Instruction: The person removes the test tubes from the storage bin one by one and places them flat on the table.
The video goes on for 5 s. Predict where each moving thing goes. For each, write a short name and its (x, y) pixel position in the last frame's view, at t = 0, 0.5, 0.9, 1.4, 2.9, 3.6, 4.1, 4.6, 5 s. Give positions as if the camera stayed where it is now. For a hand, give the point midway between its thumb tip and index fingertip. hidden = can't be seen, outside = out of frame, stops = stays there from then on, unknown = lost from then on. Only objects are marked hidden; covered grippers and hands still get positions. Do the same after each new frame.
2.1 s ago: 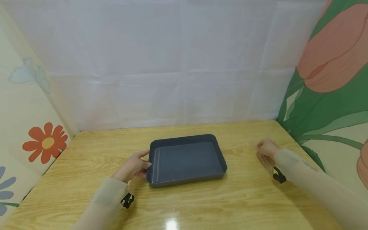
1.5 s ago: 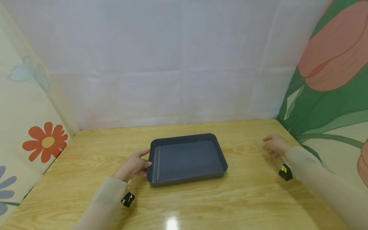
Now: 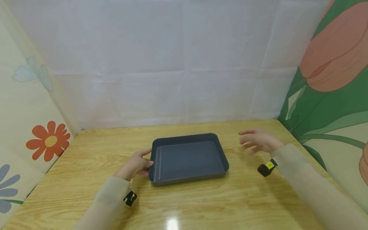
right hand: (233, 137) (225, 136) (215, 136) (201, 137) (174, 147) (163, 150) (158, 153) (156, 154) (154, 156)

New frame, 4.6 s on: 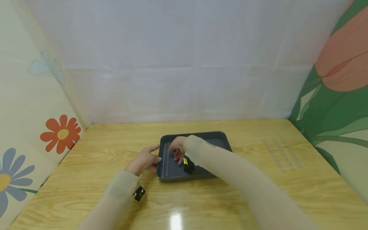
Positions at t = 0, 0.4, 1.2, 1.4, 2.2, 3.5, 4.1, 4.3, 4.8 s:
clear test tube: (168, 160) (168, 160) (172, 159) (173, 158) (180, 151) (199, 146) (208, 146) (212, 146) (220, 148)
right hand: (164, 151) (162, 152) (164, 155) (163, 153) (169, 145) (188, 139) (197, 138) (201, 138) (209, 139)

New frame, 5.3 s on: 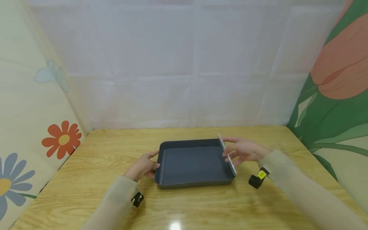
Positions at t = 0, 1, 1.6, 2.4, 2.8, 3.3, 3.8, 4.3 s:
clear test tube: (227, 155) (249, 155) (256, 157) (262, 158) (264, 162) (262, 164) stops
right hand: (215, 145) (238, 146) (245, 147) (252, 150) (253, 153) (253, 157) stops

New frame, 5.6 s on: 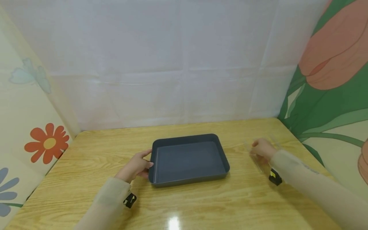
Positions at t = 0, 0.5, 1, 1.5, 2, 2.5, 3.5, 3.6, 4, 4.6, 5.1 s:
right hand: (246, 150) (249, 144) (241, 140) (226, 138) (213, 139) (201, 140) (183, 144) (181, 143) (175, 146) (166, 147) (161, 147)

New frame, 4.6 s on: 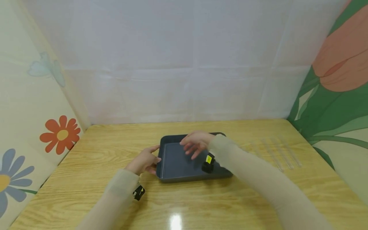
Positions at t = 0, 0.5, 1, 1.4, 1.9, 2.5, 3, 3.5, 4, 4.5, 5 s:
clear test tube: (163, 161) (163, 161) (163, 161) (163, 161) (163, 161) (164, 160) (167, 157) (180, 153) (191, 149) (202, 150) (216, 144)
right hand: (174, 144) (169, 144) (164, 145) (162, 148) (161, 150) (156, 154) (157, 149) (168, 142) (180, 136) (191, 136) (205, 131)

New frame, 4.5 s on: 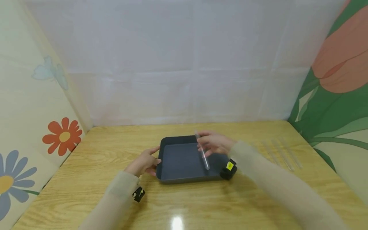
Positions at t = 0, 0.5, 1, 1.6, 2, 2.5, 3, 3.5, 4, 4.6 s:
clear test tube: (202, 151) (216, 146) (228, 143) (235, 144) (242, 146) (246, 147) (247, 150) (249, 155) (248, 160) (247, 161)
right hand: (191, 138) (205, 132) (218, 131) (224, 133) (230, 133) (235, 136) (236, 139) (238, 144) (237, 148) (234, 151)

